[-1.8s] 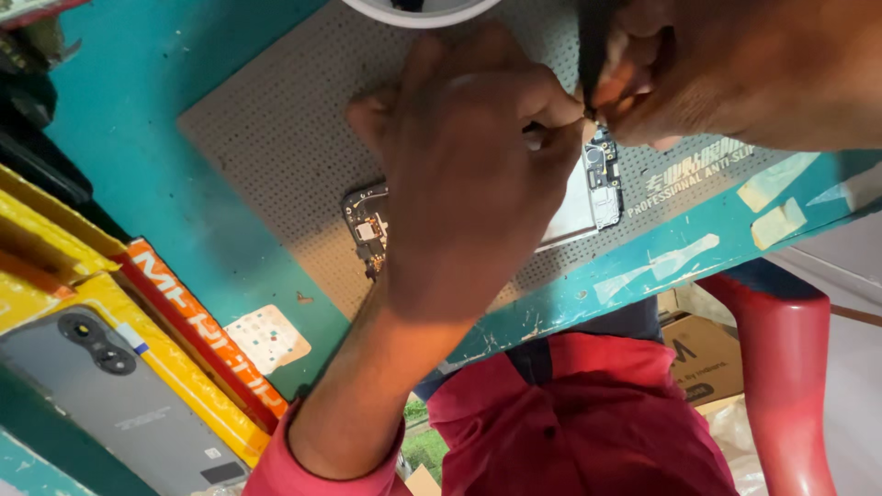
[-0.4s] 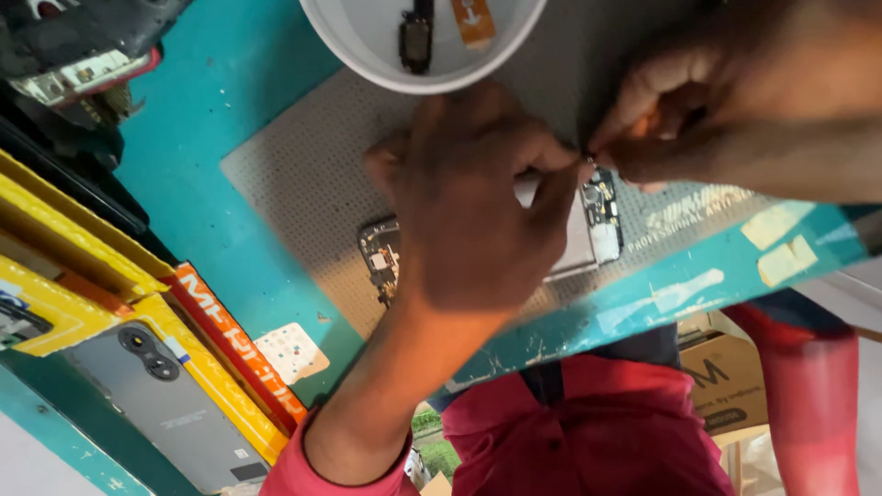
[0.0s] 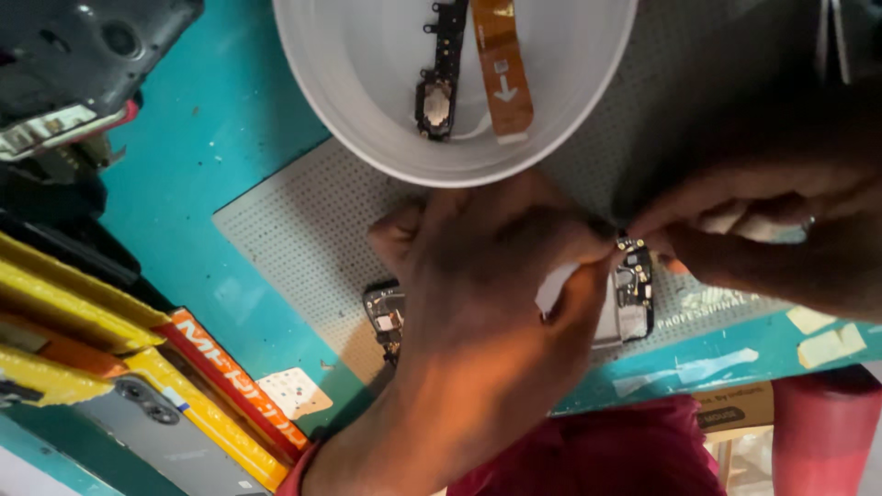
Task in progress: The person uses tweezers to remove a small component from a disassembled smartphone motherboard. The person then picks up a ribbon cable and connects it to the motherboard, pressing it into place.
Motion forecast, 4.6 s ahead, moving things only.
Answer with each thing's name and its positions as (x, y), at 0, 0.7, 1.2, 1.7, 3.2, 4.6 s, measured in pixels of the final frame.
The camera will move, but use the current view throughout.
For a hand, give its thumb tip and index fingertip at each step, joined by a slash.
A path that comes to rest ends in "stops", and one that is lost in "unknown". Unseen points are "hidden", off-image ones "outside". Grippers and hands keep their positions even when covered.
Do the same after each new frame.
metal tweezers: (831, 41) (831, 41) (831, 41) hidden (695, 316) (791, 318)
disassembled smartphone: (510, 303) (521, 273) (518, 287) (495, 334) (469, 309) (495, 293)
left hand: (594, 267)/(593, 265) (621, 236)/(600, 229) (620, 242)/(599, 250) (604, 284)/(583, 299) (572, 258)/(550, 274) (579, 249)/(574, 251)
right hand: (669, 239)/(639, 225) (662, 269)/(624, 235) (692, 251)/(661, 225) (837, 105)/(808, 123) (732, 392)/(726, 310) (770, 341)/(799, 283)

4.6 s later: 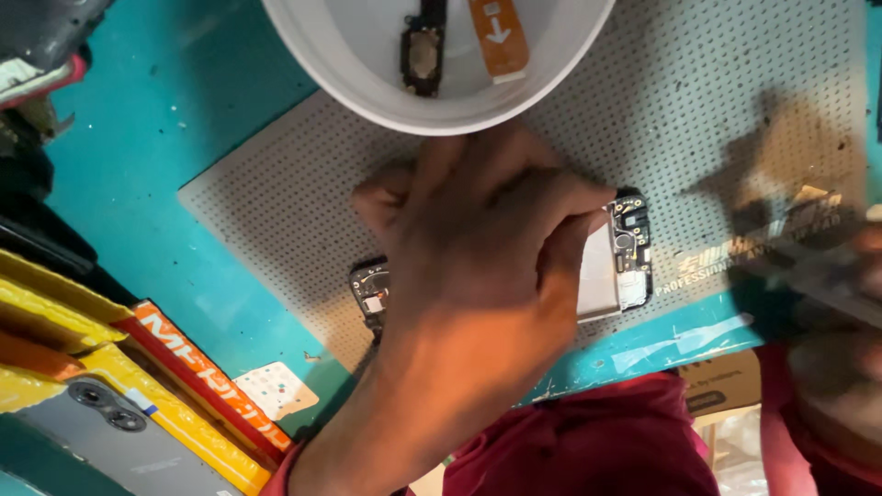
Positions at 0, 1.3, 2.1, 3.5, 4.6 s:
metal tweezers: (821, 280) (701, 297) (699, 298) (700, 313) (696, 308)
disassembled smartphone: (503, 273) (483, 265) (490, 261) stops
left hand: (593, 219)/(591, 218) (560, 222)/(570, 205) (569, 219)/(576, 208) (574, 210)/(583, 202) (565, 212)/(577, 200)
right hand: (772, 315)/(798, 254) (733, 332)/(742, 314) (718, 340)/(732, 318) (701, 347)/(713, 308) (716, 331)/(719, 305)

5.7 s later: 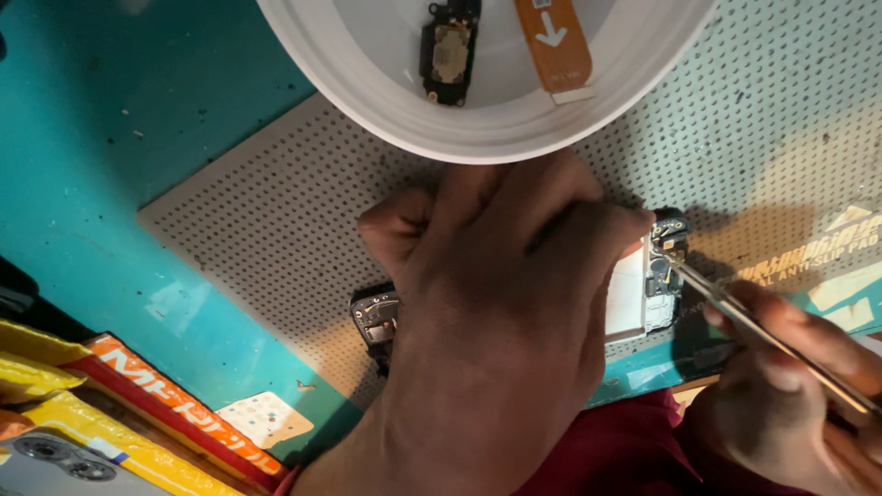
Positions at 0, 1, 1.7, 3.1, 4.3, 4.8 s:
metal tweezers: (765, 335) (691, 348) (702, 346) (819, 348) (856, 92) (856, 92)
disassembled smartphone: (521, 295) (524, 296) (527, 293) (521, 298) (505, 312) (516, 312)
left hand: (620, 242)/(626, 248) (630, 250)/(636, 240) (630, 244)/(640, 241) (631, 251)/(632, 252) (673, 322)/(616, 282) (679, 325)/(638, 245)
right hand: (797, 364)/(787, 328) (673, 404)/(695, 333) (685, 406)/(707, 333) (734, 385)/(734, 316) (729, 263)/(662, 241) (688, 244)/(659, 233)

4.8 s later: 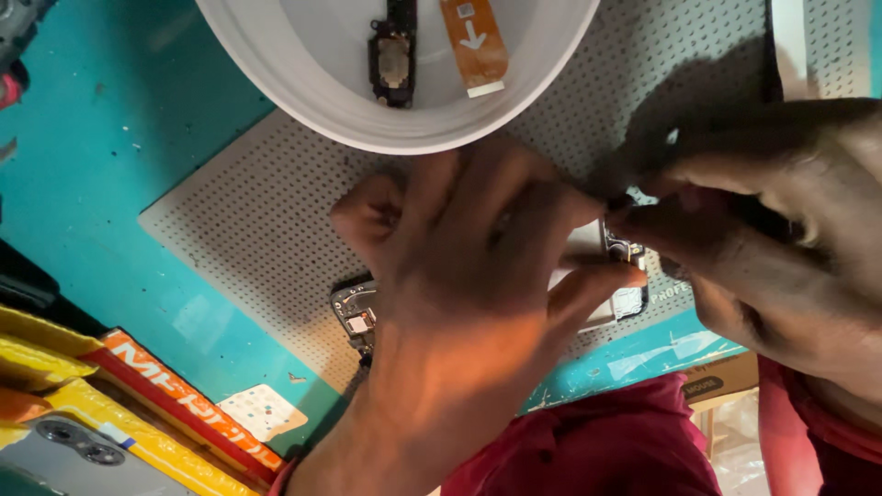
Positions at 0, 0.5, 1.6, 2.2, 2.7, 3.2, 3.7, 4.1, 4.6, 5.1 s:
disassembled smartphone: (492, 287) (490, 286) (494, 285) (486, 297) (478, 304) (477, 301) (483, 295) (478, 297) (467, 321) (475, 295)
left hand: (642, 285)/(594, 214) (643, 293)/(589, 222) (621, 364)/(587, 208) (606, 363)/(589, 232) (581, 362)/(587, 261) (625, 291)/(593, 261) (619, 248)/(594, 264) (604, 248)/(592, 265) (555, 257)/(581, 284) (543, 292)/(569, 274)
right hand: (653, 214)/(621, 205) (656, 216)/(617, 221) (671, 202)/(629, 204) (660, 220)/(628, 220) (669, 229)/(646, 233) (681, 232)/(656, 227) (672, 226)/(656, 224) (673, 248)/(646, 239) (698, 260)/(669, 252) (699, 256)/(652, 248)

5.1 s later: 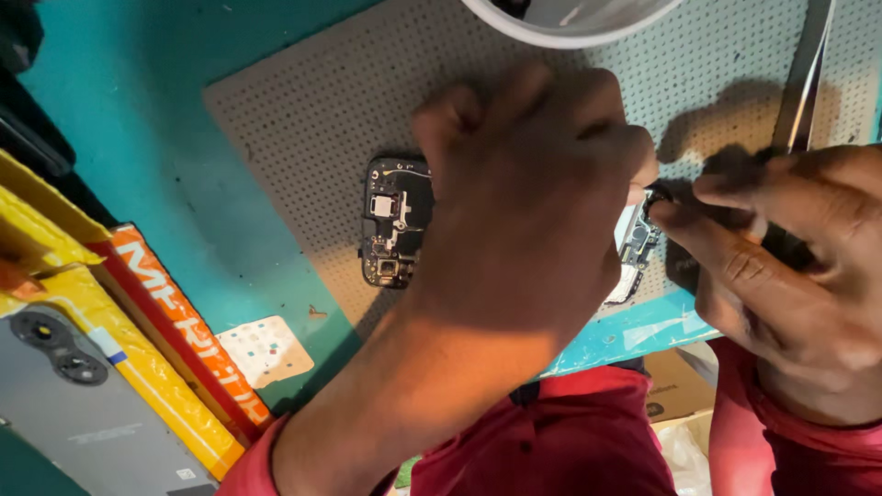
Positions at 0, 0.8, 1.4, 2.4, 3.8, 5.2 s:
left hand: (596, 216)/(635, 188) (620, 208)/(627, 185) (635, 198)/(633, 191) (612, 188)/(607, 178) (611, 176)/(585, 196) (608, 184)/(580, 196)
right hand: (704, 222)/(677, 201) (698, 220)/(656, 206) (703, 216)/(675, 199) (675, 231)/(668, 203) (665, 212)/(675, 207) (701, 249)/(695, 226)

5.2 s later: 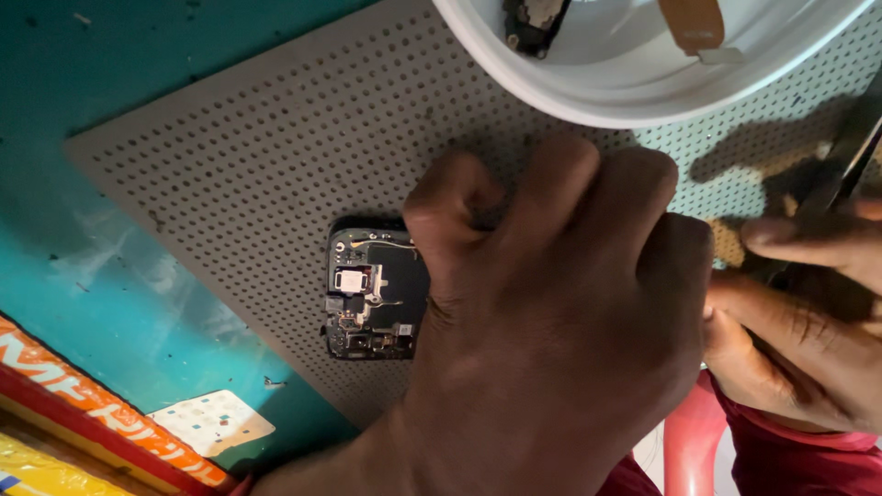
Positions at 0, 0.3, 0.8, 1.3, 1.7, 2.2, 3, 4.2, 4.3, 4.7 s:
disassembled smartphone: (513, 296) (515, 297) (515, 297) (515, 296) (513, 297) (517, 295) (500, 279) stops
left hand: (658, 285)/(626, 304) (659, 273)/(626, 314) (656, 282)/(637, 302) (660, 288)/(638, 298) (654, 276)/(631, 307) (668, 282)/(636, 315) (678, 301)/(655, 291) (672, 276)/(654, 286) (667, 273)/(650, 284) (692, 297)/(653, 283)
right hand: (717, 299)/(715, 278) (711, 314)/(711, 290) (724, 318)/(725, 286) (725, 314)/(717, 282) (739, 304)/(709, 294) (666, 341)/(677, 296) (701, 283)/(716, 240) (710, 304)/(712, 270) (707, 296)/(715, 269) (696, 291)/(698, 254)

